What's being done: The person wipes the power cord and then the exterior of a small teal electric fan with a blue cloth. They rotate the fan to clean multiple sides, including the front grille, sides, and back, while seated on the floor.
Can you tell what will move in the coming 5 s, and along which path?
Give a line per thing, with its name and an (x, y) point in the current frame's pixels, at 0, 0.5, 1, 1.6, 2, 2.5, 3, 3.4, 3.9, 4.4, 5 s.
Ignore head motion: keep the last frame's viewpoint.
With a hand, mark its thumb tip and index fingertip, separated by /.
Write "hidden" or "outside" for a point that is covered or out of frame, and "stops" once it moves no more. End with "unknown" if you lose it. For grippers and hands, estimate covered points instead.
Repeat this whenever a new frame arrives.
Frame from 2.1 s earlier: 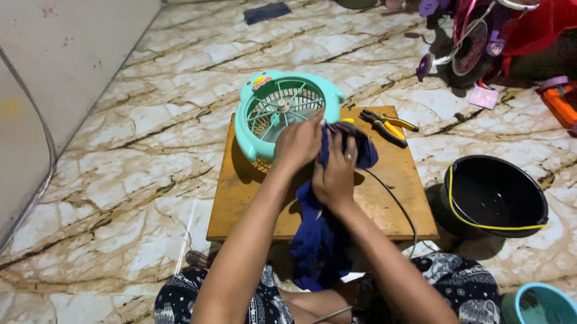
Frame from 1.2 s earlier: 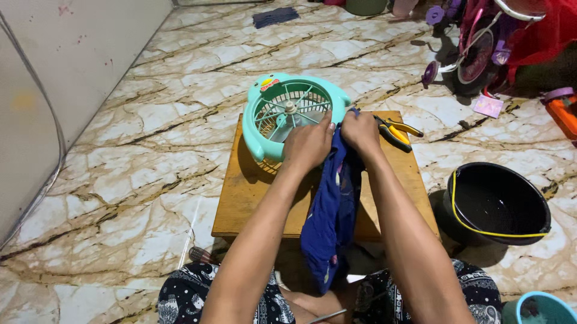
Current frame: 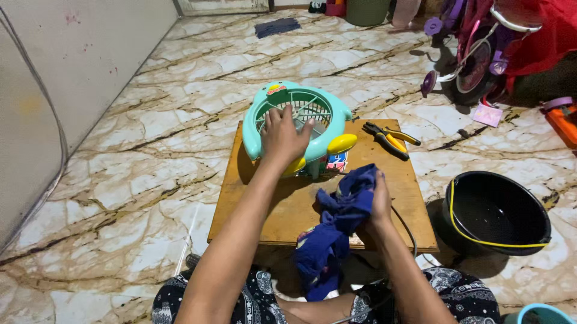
small teal electric fan: (298, 124) (297, 127) (295, 126) (308, 134) (294, 143) (313, 122) (292, 131) (315, 112) (316, 128) (290, 129) (317, 124)
blue cloth: (335, 225) (332, 227) (334, 229) (333, 228) (327, 231) (326, 215) (313, 194) (316, 206) (321, 231) (312, 188) (321, 230)
left hand: (312, 123)/(290, 109) (357, 159)/(327, 119) (323, 178)/(302, 147) (282, 200)/(286, 175) (308, 201)/(286, 167) (295, 174)/(303, 166) (298, 177)/(301, 162) (291, 168)/(300, 166) (299, 176)/(296, 164) (293, 172)/(295, 160) (299, 170)/(304, 165)
right hand: (380, 172)/(355, 174) (372, 184)/(354, 189) (376, 186)/(355, 188) (353, 205)/(346, 187) (326, 224)/(339, 194) (289, 201)/(300, 171) (291, 129)/(304, 82) (293, 176)/(308, 146) (291, 210)/(303, 180) (293, 113)/(303, 66) (298, 209)/(307, 180)

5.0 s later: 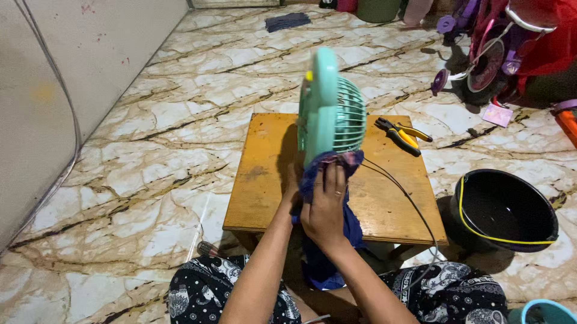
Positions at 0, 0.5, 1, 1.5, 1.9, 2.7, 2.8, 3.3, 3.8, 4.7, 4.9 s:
small teal electric fan: (329, 115) (324, 94) (327, 99) (332, 114) (305, 123) (332, 116) (334, 111) (304, 117) (332, 111) (309, 119) (311, 117)
blue cloth: (334, 216) (325, 202) (324, 206) (332, 214) (334, 178) (339, 217) (340, 213) (330, 172) (336, 204) (330, 175) (329, 174)
left hand: (309, 160)/(314, 156) (314, 161)/(320, 156) (314, 157)/(318, 153) (299, 161)/(311, 152) (308, 162)/(310, 151) (310, 162)/(320, 158) (308, 160)/(319, 158) (306, 164)/(312, 151) (304, 161)/(315, 156) (308, 164)/(313, 155) (316, 162)/(321, 147)
right hand: (312, 195)/(321, 166) (324, 145)/(338, 107) (323, 158)/(339, 120) (309, 186)/(324, 155) (315, 96)/(325, 54) (300, 199)/(315, 173) (303, 187)/(320, 160) (313, 80)/(322, 42) (301, 171)/(321, 143) (324, 99)/(327, 54) (324, 102)/(326, 58)

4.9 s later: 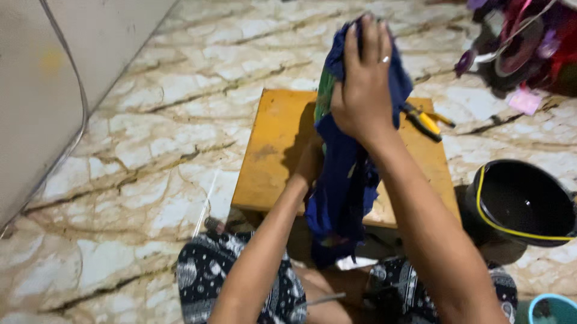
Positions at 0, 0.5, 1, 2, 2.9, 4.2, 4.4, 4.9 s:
small teal electric fan: (325, 95) (324, 94) (324, 100) (325, 98) (360, 90) (366, 70) (329, 101) (363, 85)
blue cloth: (344, 157) (339, 160) (340, 169) (344, 177) (345, 189) (348, 180) (355, 158) (352, 182)
left hand: (327, 143)/(334, 127) (319, 134)/(316, 122) (358, 22)/(362, 17) (368, 9)/(382, 26) (368, 15)/(382, 36) (356, 9)/(385, 30) (352, 6)/(386, 24) (354, 16)/(383, 31)
right hand: (345, 77)/(352, 24) (348, 85)/(345, 36) (348, 90)/(351, 36) (341, 116)/(357, 65) (333, 153)/(348, 113) (340, 129)/(354, 84) (347, 83)/(359, 27) (336, 142)/(353, 102)

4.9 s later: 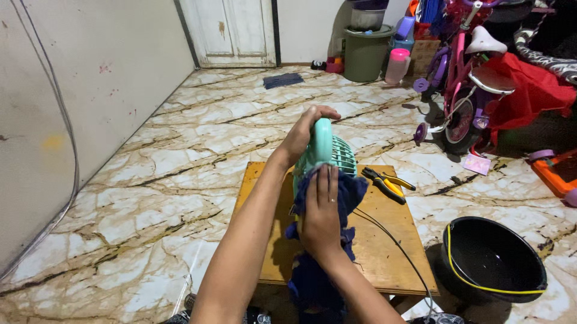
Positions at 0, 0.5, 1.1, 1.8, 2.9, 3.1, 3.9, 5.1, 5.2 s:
small teal electric fan: (326, 157) (323, 172) (298, 171) (325, 172) (325, 153) (326, 166) (300, 175) (331, 156) (344, 159)
blue cloth: (323, 243) (320, 254) (320, 225) (320, 256) (318, 245) (320, 254) (317, 240) (316, 250) (317, 241)
left hand: (312, 108)/(336, 118) (315, 112)/(335, 117) (311, 107)/(337, 115) (318, 112)/(336, 118) (319, 118)/(338, 115) (320, 123)/(339, 115) (311, 109)/(334, 110) (316, 112)/(337, 115) (317, 111)/(337, 114)
right hand: (307, 207)/(316, 173) (306, 238)/(313, 207) (312, 154)/(317, 115) (307, 239)/(314, 210) (311, 196)/(324, 160) (308, 221)/(321, 190) (316, 162)/(323, 124) (310, 200)/(320, 169) (315, 174)/(325, 138)

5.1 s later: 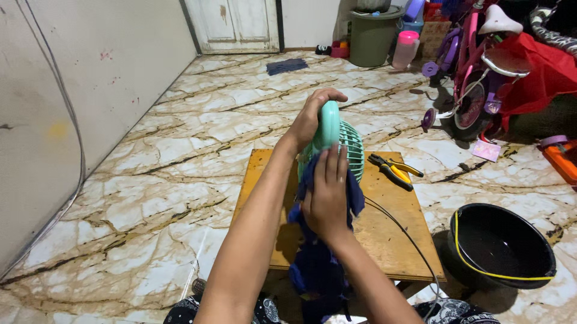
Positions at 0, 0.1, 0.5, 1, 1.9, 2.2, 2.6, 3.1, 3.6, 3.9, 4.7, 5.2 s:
small teal electric fan: (335, 142) (349, 145) (303, 161) (326, 164) (320, 166) (308, 171) (304, 165) (313, 164) (300, 176) (300, 171) (311, 162) (296, 176)
blue cloth: (320, 236) (321, 227) (326, 216) (314, 255) (339, 253) (351, 247) (379, 247) (337, 233) (332, 219) (327, 237) (329, 244) (329, 224)
left hand: (321, 96)/(342, 99) (322, 95)/(342, 99) (326, 99)/(341, 97) (328, 110)/(333, 101) (347, 114)/(311, 112) (316, 114)/(306, 110) (313, 104)/(318, 92) (319, 102)/(324, 105) (298, 88)/(323, 99) (308, 90)/(325, 104) (315, 100)/(323, 110) (304, 91)/(324, 101)
right hand: (315, 186)/(325, 155) (320, 159)/(330, 122) (324, 148)/(335, 107) (325, 241)/(327, 204) (388, 238)/(380, 225) (402, 242)/(402, 227) (426, 250)/(436, 235) (332, 218)/(335, 189) (315, 145)/(315, 107) (320, 170)/(322, 133) (330, 208)/(330, 175) (312, 150)/(311, 115)

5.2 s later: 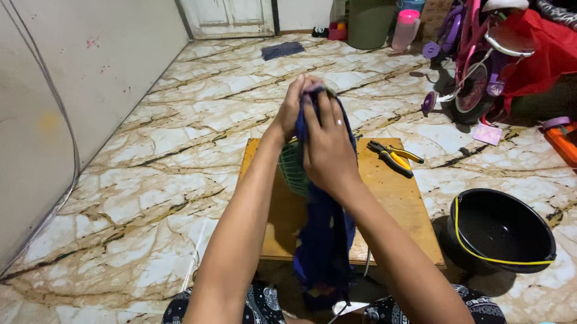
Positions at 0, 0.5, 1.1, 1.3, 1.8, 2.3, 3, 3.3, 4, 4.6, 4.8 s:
small teal electric fan: (294, 164) (311, 143) (305, 144) (294, 164) (299, 156) (316, 153) (294, 163) (295, 161) (315, 153) (295, 157) (287, 157)
blue cloth: (326, 212) (324, 227) (324, 228) (324, 216) (323, 226) (323, 245) (325, 213) (325, 215) (322, 240) (322, 214) (320, 204)
left hand: (301, 75)/(321, 86) (305, 75)/(323, 89) (306, 75)/(322, 91) (295, 68)/(324, 89) (298, 73)/(325, 93) (311, 76)/(328, 94) (301, 75)/(327, 85) (305, 74)/(326, 87) (320, 83)/(327, 91) (302, 71)/(328, 89) (294, 68)/(329, 79)
right hand: (309, 137)/(308, 99) (331, 204)/(331, 174) (323, 188)/(326, 152) (313, 144)/(312, 106) (317, 169)/(318, 132) (337, 232)/(340, 205) (312, 128)/(307, 93) (315, 142)/(315, 103) (337, 235)/(341, 202) (323, 144)/(322, 104) (310, 116)/(308, 79)

